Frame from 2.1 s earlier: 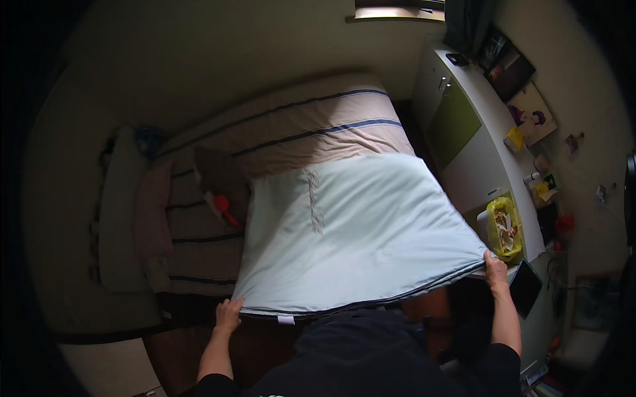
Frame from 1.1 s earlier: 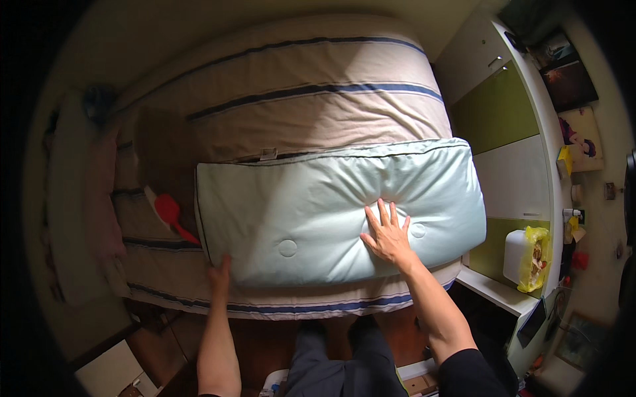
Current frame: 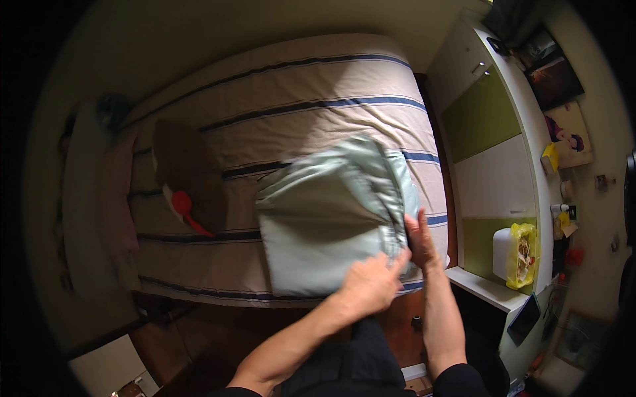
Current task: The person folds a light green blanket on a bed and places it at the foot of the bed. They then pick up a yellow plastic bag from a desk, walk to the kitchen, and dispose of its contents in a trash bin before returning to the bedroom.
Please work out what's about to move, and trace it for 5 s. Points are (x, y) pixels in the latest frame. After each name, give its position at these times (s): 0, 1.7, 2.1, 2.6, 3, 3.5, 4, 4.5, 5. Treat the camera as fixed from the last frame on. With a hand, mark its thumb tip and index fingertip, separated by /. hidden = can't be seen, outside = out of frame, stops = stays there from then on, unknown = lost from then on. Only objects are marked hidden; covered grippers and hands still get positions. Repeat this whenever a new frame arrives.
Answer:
light green blanket: (333, 218) (231, 292) (178, 266) (156, 199) stops
brown and white plush toy with red trim: (189, 179) (189, 179) (189, 179) (182, 162) (197, 162) (190, 243) (67, 146) (72, 148) (72, 148)
left hand: (387, 284)/(391, 256) (193, 328)/(189, 320) (169, 314)/(167, 308) (175, 255)/(178, 252) (214, 304)/(218, 305) (196, 268)/(203, 263) (72, 167)/(84, 158) (214, 311)/(215, 310) (232, 294)/(233, 287)
right hand: (406, 211)/(383, 216) (256, 300)/(258, 295) (165, 231)/(168, 223) (190, 169)/(190, 140) (211, 187)/(216, 160) (199, 309)/(193, 299) (190, 317)/(181, 294) (233, 345)/(232, 336) (294, 371)/(298, 367)

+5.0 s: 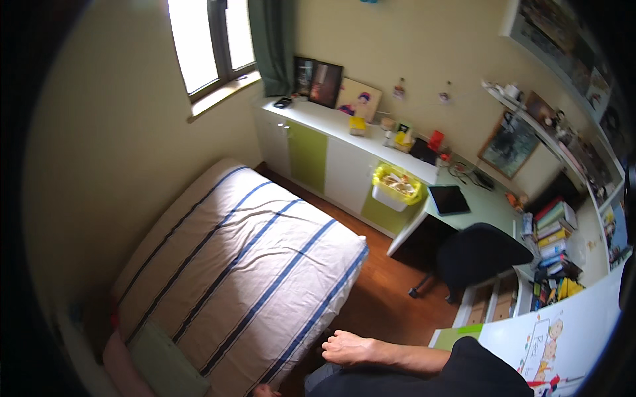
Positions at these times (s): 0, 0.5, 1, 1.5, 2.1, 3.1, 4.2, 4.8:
black tablet in a green case: (449, 199) (449, 199) (449, 199) (440, 211) (446, 202) (457, 192) (459, 186) (459, 186)
left hand: (274, 391)/(271, 387) (303, 355)/(300, 354) (375, 269)/(373, 274) (412, 218)/(410, 220) (418, 213)/(410, 212) (438, 196)/(432, 189) (438, 217)/(441, 216) (383, 260)/(384, 263)
right hand: (336, 359)/(336, 356) (470, 311)/(460, 296) (531, 218)/(525, 203) (487, 214)/(483, 213) (458, 223)/(457, 227) (470, 211)/(469, 216) (468, 221)/(463, 221) (478, 237)/(480, 227)

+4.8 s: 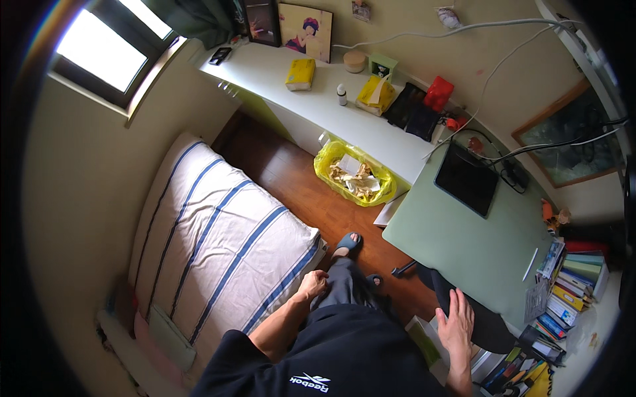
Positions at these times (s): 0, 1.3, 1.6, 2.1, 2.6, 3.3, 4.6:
yellow plastic bag with scraps: (355, 175) (354, 180) (354, 182) (355, 183) (357, 183) (355, 190) (352, 160)
left hand: (322, 278)/(327, 277) (319, 171)/(321, 177) (321, 171)/(323, 177) (317, 180)/(308, 174) (319, 157)/(324, 161) (315, 178)/(319, 182) (370, 158)/(367, 139)
right hand: (440, 310)/(455, 291) (452, 306)/(467, 298) (451, 307)/(467, 301) (451, 307)/(467, 299) (453, 299)/(464, 290) (388, 206)/(391, 200) (395, 175)/(389, 165)

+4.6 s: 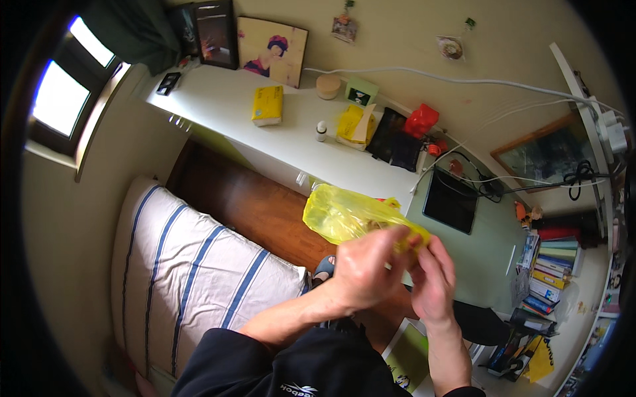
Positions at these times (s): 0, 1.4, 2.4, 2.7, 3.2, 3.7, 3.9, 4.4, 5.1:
yellow plastic bag with scraps: (356, 218) outside outside outside outside outside outside outside outside
left hand: (405, 245)/(405, 231) outside outside outside outside outside outside outside outside
right hand: (424, 252)/(414, 239) outside outside outside outside outside outside outside outside

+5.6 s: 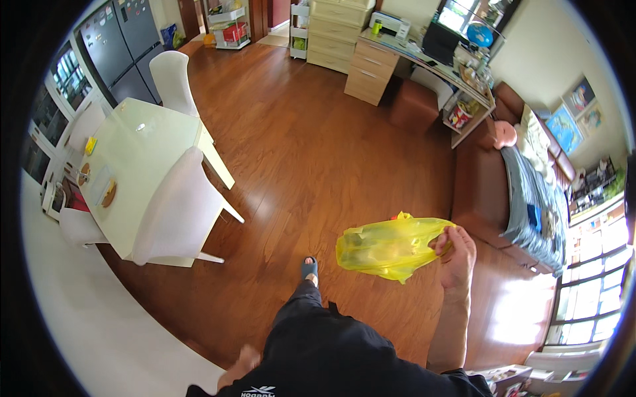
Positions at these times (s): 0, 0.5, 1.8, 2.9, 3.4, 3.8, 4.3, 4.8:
yellow plastic bag with scraps: (391, 248) (365, 113) (265, 27) (254, 4) outside outside (311, 0) (318, 5)
left hand: (256, 349)/(255, 352) (324, 141)/(319, 141) (249, 54)/(247, 56) (244, 16)/(244, 17) (267, 8)/(266, 9) (290, 4)/(290, 5) (308, 4)/(308, 5) (320, 10)/(320, 11)
right hand: (453, 228)/(446, 231) (401, 61)/(396, 64) (274, 1)/(272, 3) outside outside outside outside outside

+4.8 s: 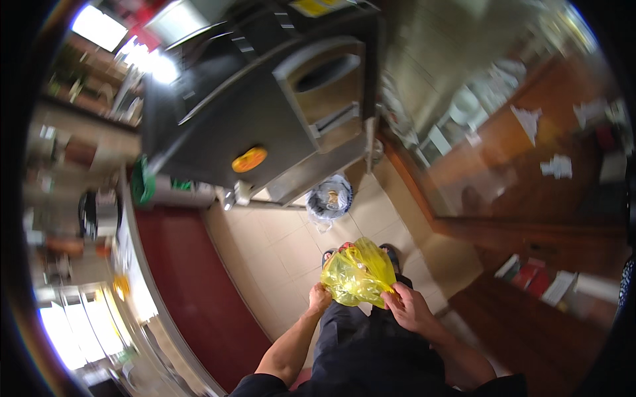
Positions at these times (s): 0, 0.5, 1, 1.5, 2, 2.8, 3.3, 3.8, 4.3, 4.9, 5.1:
yellow plastic bag with scraps: (358, 274) (391, 273) (403, 301) (384, 300) (358, 301) (350, 237) (361, 233) (353, 232) (363, 234) stops
round trash bin with a pale liner: (330, 198) (330, 198) (331, 196) (351, 218) (364, 228) stops
left hand: (329, 288)/(329, 287) (347, 245)/(350, 245) (329, 217)/(332, 220) (354, 242)/(353, 243) (339, 282)/(349, 289) (344, 243)/(339, 239) (364, 234)/(358, 225) (363, 234)/(361, 223) (346, 232)/(345, 225) (348, 240)/(350, 239) (342, 245)/(345, 245)
right hand: (387, 294)/(390, 294) (411, 317)/(411, 317) (421, 337)/(419, 338) (398, 347)/(404, 344) (348, 331)/(352, 325) (361, 231)/(362, 226) (357, 258)/(368, 241) (359, 247)/(364, 237) (379, 254)/(380, 251) (373, 268)/(373, 257) (372, 266)/(376, 258)

